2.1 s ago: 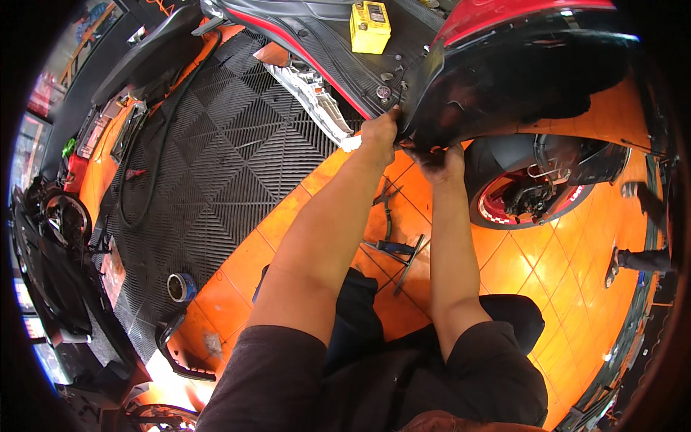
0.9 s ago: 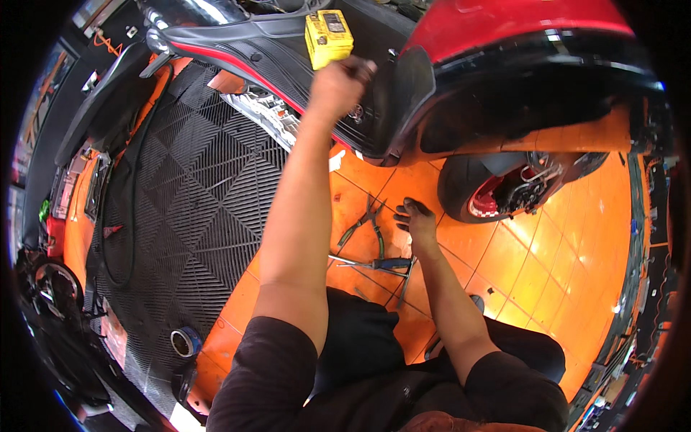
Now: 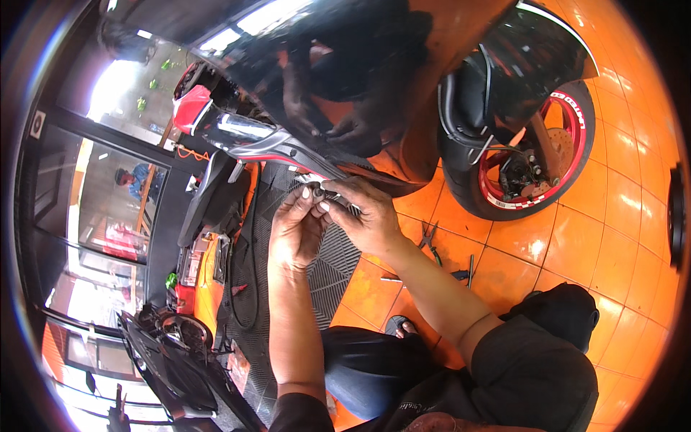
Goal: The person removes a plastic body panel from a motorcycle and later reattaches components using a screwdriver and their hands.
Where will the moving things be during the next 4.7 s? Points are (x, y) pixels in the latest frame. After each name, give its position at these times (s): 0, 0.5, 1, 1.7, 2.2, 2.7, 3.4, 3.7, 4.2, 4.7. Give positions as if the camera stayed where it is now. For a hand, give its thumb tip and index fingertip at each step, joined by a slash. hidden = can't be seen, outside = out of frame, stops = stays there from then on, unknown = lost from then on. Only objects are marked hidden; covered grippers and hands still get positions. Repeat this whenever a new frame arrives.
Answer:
small black plastic push clip: (317, 192) (381, 211) hidden hidden hidden hidden (411, 213) (408, 206) (386, 205) (382, 201)
left hand: (304, 192)/(315, 187) (377, 209)/(377, 213) (396, 196)/(379, 178) (400, 190)/(385, 184) (399, 193)/(384, 184) (399, 195)/(380, 185) (407, 221)/(408, 209) (405, 209)/(404, 204) (378, 202)/(387, 212) (384, 200)/(385, 215)
right hand: (329, 205)/(328, 184) (386, 209)/(385, 208) (435, 185)/(431, 183) (428, 170)/(432, 168) (424, 169)/(427, 165) (421, 172)/(422, 170) (417, 212)/(413, 217) (412, 201)/(410, 206) (396, 212)/(390, 205) (391, 200)/(385, 203)

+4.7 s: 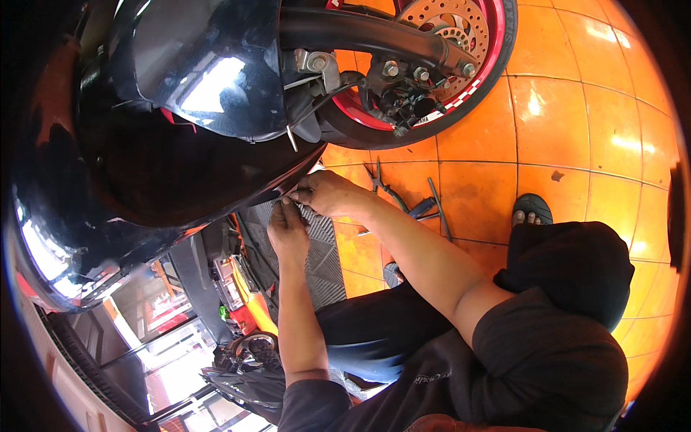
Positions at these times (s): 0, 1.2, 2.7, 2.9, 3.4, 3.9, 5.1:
small black plastic push clip: (287, 198) (297, 208) (300, 191) (297, 190) (301, 189) (295, 184) (238, 181)
left hand: (285, 198)/(299, 207) (295, 212)/(293, 209) (299, 194)/(303, 197) (296, 189)/(306, 192) (296, 187)/(309, 193) (292, 186)/(304, 188) (238, 222)/(214, 210)
right hand: (291, 194)/(294, 194) (294, 196)/(301, 213) (305, 195)/(305, 196) (302, 192)/(302, 191) (307, 195)/(305, 192) (297, 184)/(304, 189) (248, 181)/(248, 172)

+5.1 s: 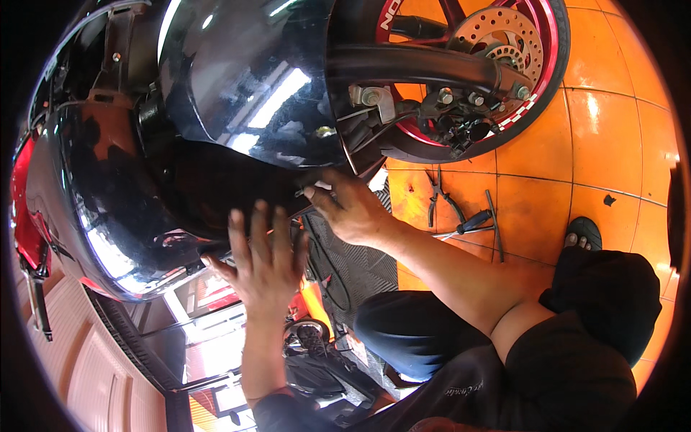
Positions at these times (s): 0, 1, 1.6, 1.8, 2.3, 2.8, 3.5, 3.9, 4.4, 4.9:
left hand: (299, 232)/(276, 220) (236, 250)/(199, 186) (266, 232)/(229, 197) (280, 219)/(238, 228) (278, 205)/(244, 207) (269, 197)/(249, 207) (265, 195)/(251, 209) (264, 191)/(248, 214) (264, 191)/(251, 215) (343, 227)/(337, 214)
right hand: (310, 193)/(310, 183) (206, 174)/(208, 167) (221, 180)/(223, 171) (254, 192)/(262, 186) (383, 143)/(389, 133) (378, 130)/(388, 120) (374, 130)/(388, 117) (370, 133)/(387, 117) (374, 130)/(387, 118) (367, 159)/(368, 165)

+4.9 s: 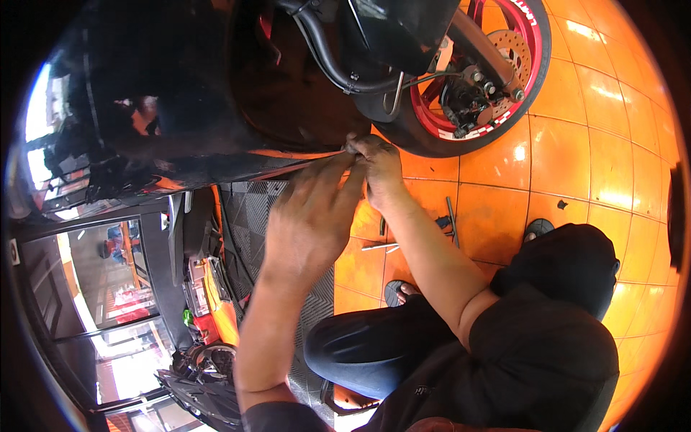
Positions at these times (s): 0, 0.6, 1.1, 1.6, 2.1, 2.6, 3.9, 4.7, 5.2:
small black plastic push clip: hidden (353, 165) (353, 164) (342, 175) (343, 177) (350, 173) (364, 151) hidden hidden
left hand: (346, 183)/(351, 160) (346, 177)/(344, 166) (343, 175)/(343, 169) (335, 175)/(343, 177) (339, 177)/(344, 176) (349, 183)/(344, 172) (350, 173)/(348, 167) (347, 218)/(346, 212) (347, 226)/(344, 222)
right hand: (356, 135)/(353, 143) (350, 152)/(354, 162) (353, 156)/(351, 162) (347, 174)/(343, 168) (345, 172)/(343, 171) (356, 162)/(356, 172) (363, 149)/(362, 147) (361, 118)/(368, 112) (360, 118)/(367, 111)

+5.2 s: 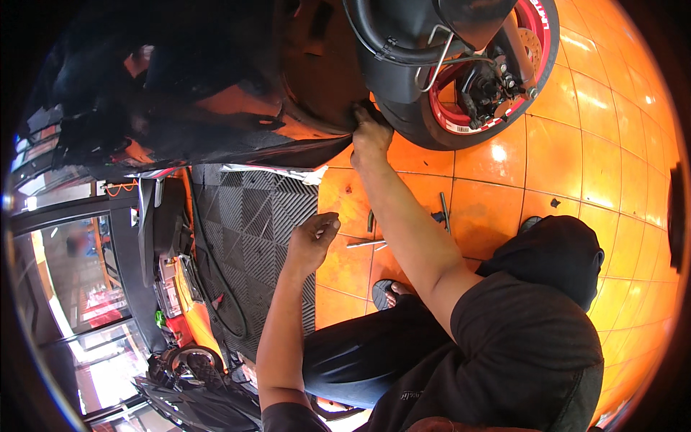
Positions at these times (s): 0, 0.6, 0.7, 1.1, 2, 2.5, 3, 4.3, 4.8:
left hand: (338, 223)/(333, 218) (326, 209)/(320, 202) (317, 205)/(311, 199) (320, 195)/(315, 189) (317, 218)/(312, 213) (323, 216)/(317, 209) (333, 227)/(327, 220) (277, 160)/(268, 149) (264, 123)/(258, 116)
right hand: (355, 105)/(362, 99) (348, 102)/(363, 97) (347, 105)/(360, 100) (348, 104)/(366, 101) (352, 104)/(369, 101) (360, 107)/(367, 102) (347, 111)/(345, 105) (408, 181)/(417, 165) (411, 188)/(420, 172)

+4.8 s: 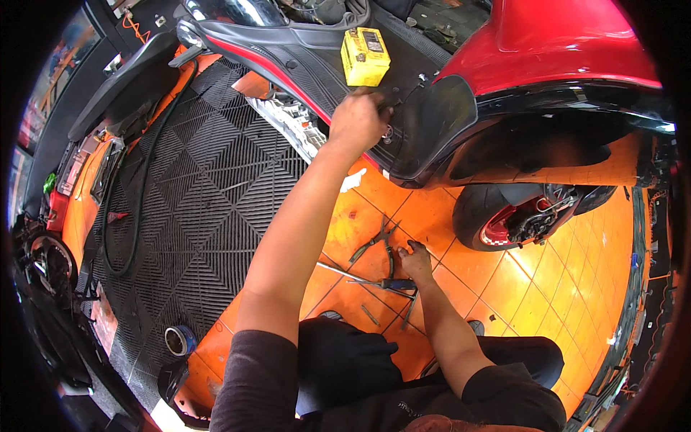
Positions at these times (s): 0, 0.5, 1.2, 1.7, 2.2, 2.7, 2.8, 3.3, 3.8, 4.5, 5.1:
small black plastic push clip: hidden hidden (539, 227) (571, 217) (559, 212) (547, 226) (552, 224) (528, 197) (535, 204) (546, 206) (561, 206)
left hand: (389, 113)/(384, 102) (404, 105)/(401, 96) (525, 239)/(539, 231) (566, 225)/(570, 212) (550, 218)/(556, 208) (533, 231)/(548, 220) (537, 234)/(552, 222) (530, 203)/(529, 195) (527, 208)/(532, 196) (534, 212)/(540, 201) (560, 213)/(559, 194)
right hand: (401, 249)/(411, 242) (416, 249)/(421, 244) (540, 239)/(546, 224) (571, 225)/(572, 215) (563, 225)/(565, 212) (553, 232)/(554, 222) (556, 231)/(558, 221) (524, 208)/(524, 201) (541, 206)/(541, 197) (551, 223)/(553, 204) (559, 221)/(558, 202)

